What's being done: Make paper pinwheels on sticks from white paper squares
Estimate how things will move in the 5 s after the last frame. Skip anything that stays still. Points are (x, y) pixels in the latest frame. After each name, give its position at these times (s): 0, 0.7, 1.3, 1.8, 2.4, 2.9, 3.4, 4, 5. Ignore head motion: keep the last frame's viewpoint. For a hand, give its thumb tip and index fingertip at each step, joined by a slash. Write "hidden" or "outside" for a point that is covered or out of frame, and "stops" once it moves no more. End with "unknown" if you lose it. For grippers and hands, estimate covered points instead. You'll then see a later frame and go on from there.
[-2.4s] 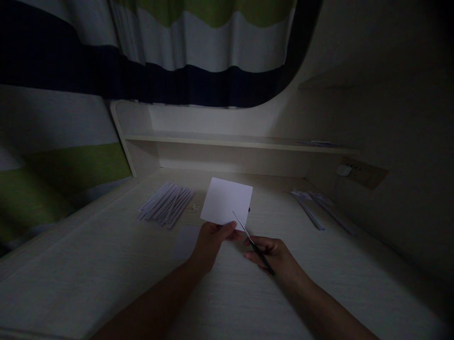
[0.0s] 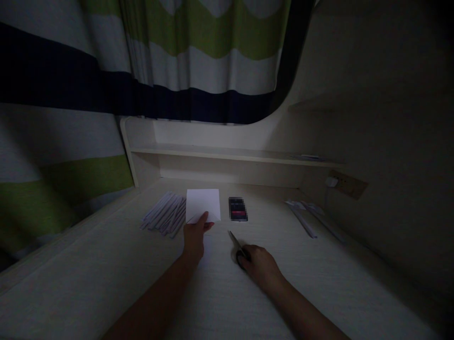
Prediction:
white paper square with slits (pinwheel): (203, 206) (203, 207) (238, 225) (245, 230) (243, 235) (242, 237) (239, 239) (238, 242) (243, 247)
black-handled scissors: (238, 247) (221, 239) (231, 231) stops
left hand: (209, 214)/(207, 215) (208, 215)/(206, 218) (239, 233)/(238, 239) (246, 240)/(246, 240) (238, 233)/(242, 232) (240, 239)/(242, 237) (240, 238)/(243, 234) (241, 237)/(244, 232) (245, 251)/(243, 243)
right hand: (243, 256)/(242, 257) (224, 248)/(222, 251) (251, 227)/(244, 223) (252, 238)/(249, 235) (254, 242)/(249, 238) (260, 229)/(257, 228) (257, 244)/(248, 236) (254, 249)/(245, 240) (247, 240)/(253, 249)

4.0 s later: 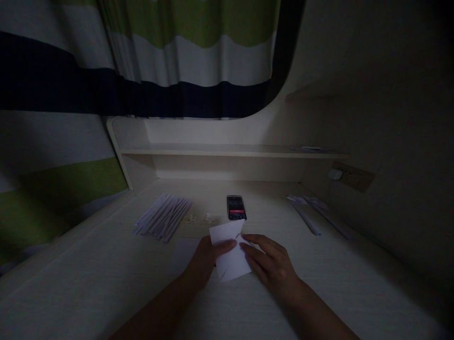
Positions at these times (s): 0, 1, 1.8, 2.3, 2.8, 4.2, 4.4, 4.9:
white paper square with slits (pinwheel): (231, 248) (238, 253) (240, 248) (240, 248) (244, 266) (238, 267) stops
left hand: (235, 243)/(238, 237) (240, 258)/(238, 248) (238, 247)/(240, 246) (237, 250)/(238, 251) (241, 271)/(241, 268) unknown
right hand: (250, 256)/(239, 246) (241, 246)/(249, 255) (245, 248)/(246, 247) (248, 238)/(251, 246) (248, 245)/(247, 245) (247, 263)/(234, 256) stops

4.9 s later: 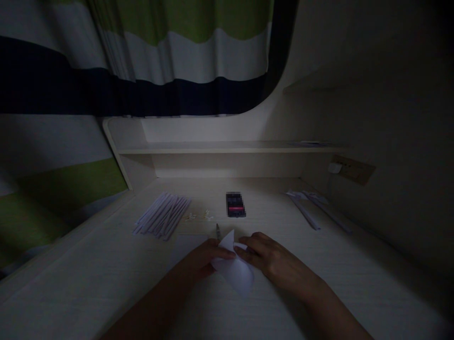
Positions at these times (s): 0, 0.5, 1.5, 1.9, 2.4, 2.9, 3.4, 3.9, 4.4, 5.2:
white paper square with slits (pinwheel): (236, 259) (236, 258) (238, 246) (239, 261) (237, 258) (239, 257) (239, 262) (234, 244) stops
right hand: (244, 261)/(232, 251) (250, 252)/(233, 245) (239, 243)/(239, 244) (240, 261)/(239, 261) (242, 259)/(241, 256) (243, 256)/(243, 253) (242, 263)/(242, 260) (241, 240)/(244, 231) (239, 246)/(240, 236) (243, 245)/(242, 245)

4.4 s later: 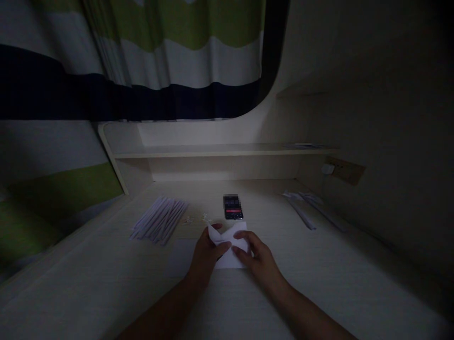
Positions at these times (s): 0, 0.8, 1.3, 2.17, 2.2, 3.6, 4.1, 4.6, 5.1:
left hand: (231, 243)/(221, 228) (234, 248)/(228, 234) (233, 248)/(227, 234) (229, 246)/(223, 233) (229, 246)/(223, 233) (230, 248)/(227, 236) (231, 247)/(226, 236) (229, 245)/(221, 231) (233, 247)/(225, 231)
right hand: (237, 248)/(237, 238) (241, 247)/(240, 247) (241, 248)/(241, 248) (244, 252)/(233, 248) (244, 251)/(233, 248) (239, 254)/(238, 259) (238, 253)/(238, 259) (241, 248)/(244, 238) (237, 248)/(243, 234)

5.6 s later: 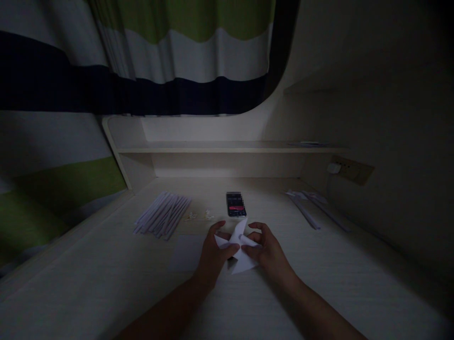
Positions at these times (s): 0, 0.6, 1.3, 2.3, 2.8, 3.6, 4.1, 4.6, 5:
white paper square with slits (pinwheel): (239, 246) (238, 256) (238, 251) (230, 239) stops
left hand: (239, 245)/(224, 223) (238, 258)/(233, 227) (235, 253)/(231, 226) (231, 240)/(232, 233) (229, 240)/(231, 239) (233, 242)/(231, 233) (232, 243)/(231, 232) (232, 243)/(230, 232) (233, 243)/(227, 230)
right hand: (243, 246)/(250, 228) (243, 256)/(245, 233) (245, 244)/(251, 223) (246, 248)/(239, 237) (247, 250)/(240, 242) (243, 251)/(232, 239) stops

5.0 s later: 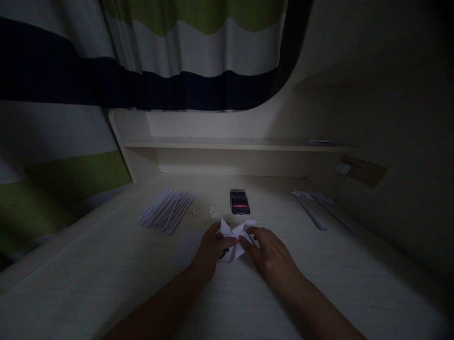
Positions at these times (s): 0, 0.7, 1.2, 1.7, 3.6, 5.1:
white paper square with slits (pinwheel): (237, 237) (238, 237) (239, 236) (243, 243) (213, 217) (224, 225)
black-handled scissors: (224, 252) (224, 252) hidden hidden (236, 242) (277, 223)
left hand: (237, 240)/(231, 227) (238, 239)/(232, 225) (238, 237)/(225, 219) (243, 243)/(233, 224) (214, 217)/(211, 215) (223, 224)/(215, 213)
right hand: (246, 246)/(238, 237) (247, 247)/(238, 238) (250, 234)/(253, 237) (244, 243)/(249, 244) (247, 264)/(234, 245) (268, 220)/(260, 235)

